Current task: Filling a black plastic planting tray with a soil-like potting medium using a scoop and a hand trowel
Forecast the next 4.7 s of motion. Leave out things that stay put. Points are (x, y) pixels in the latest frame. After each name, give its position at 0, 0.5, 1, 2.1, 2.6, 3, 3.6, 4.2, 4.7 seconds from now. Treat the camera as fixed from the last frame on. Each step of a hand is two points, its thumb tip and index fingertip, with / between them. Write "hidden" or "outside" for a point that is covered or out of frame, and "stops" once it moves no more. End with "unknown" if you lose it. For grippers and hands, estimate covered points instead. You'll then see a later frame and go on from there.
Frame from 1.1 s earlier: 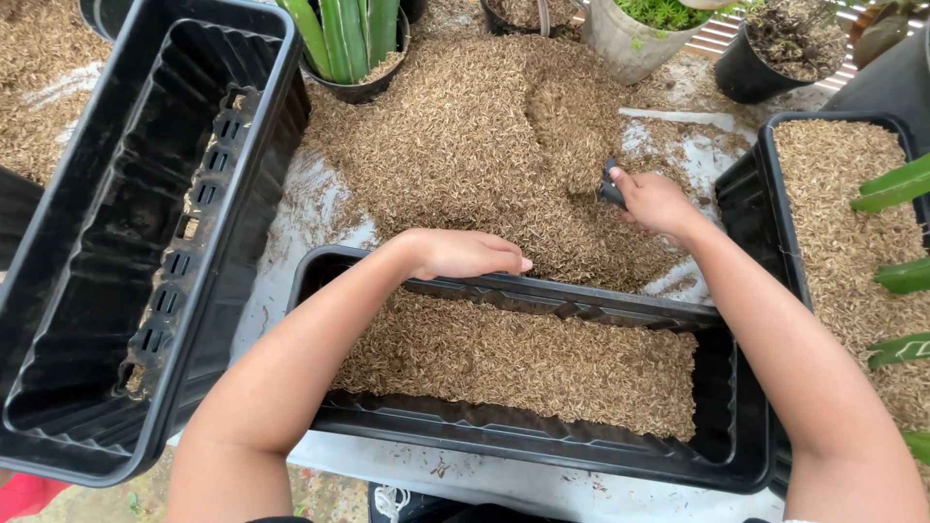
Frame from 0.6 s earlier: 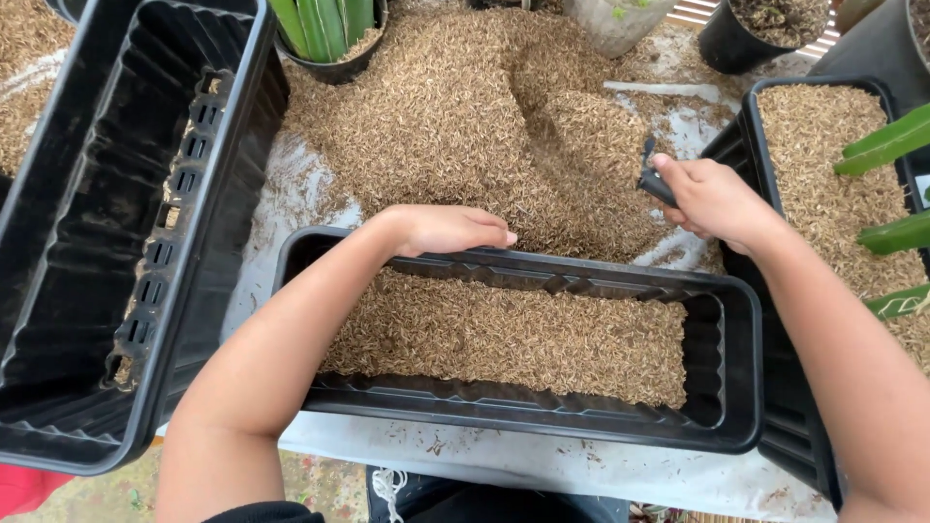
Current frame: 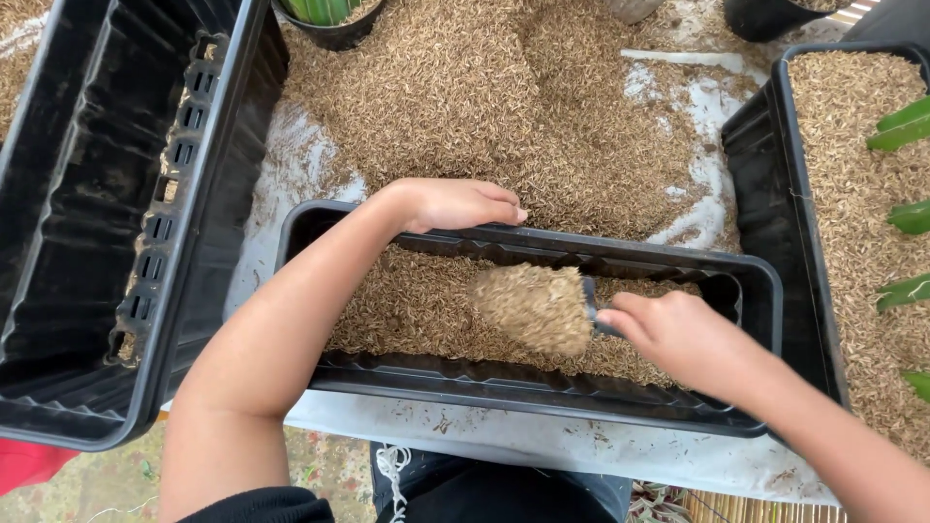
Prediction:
black hand trowel: (567, 311) (544, 321) (507, 282) (578, 291) (515, 301) (541, 342) (603, 314) (693, 251) (674, 159)
left hand: (522, 215)/(523, 204) (512, 204)/(519, 217) (517, 209)/(521, 226) (508, 202)/(516, 214) (509, 201)/(518, 210) (511, 203)/(519, 214) (525, 213)/(517, 198) stops
right hand: (600, 318)/(619, 339) (571, 348)/(609, 329) (530, 307)/(568, 284) (606, 319)/(647, 300) (544, 323)/(579, 298) (580, 355)/(611, 335) (638, 340)/(692, 348) (761, 281)/(764, 288) (693, 163)/(716, 204)

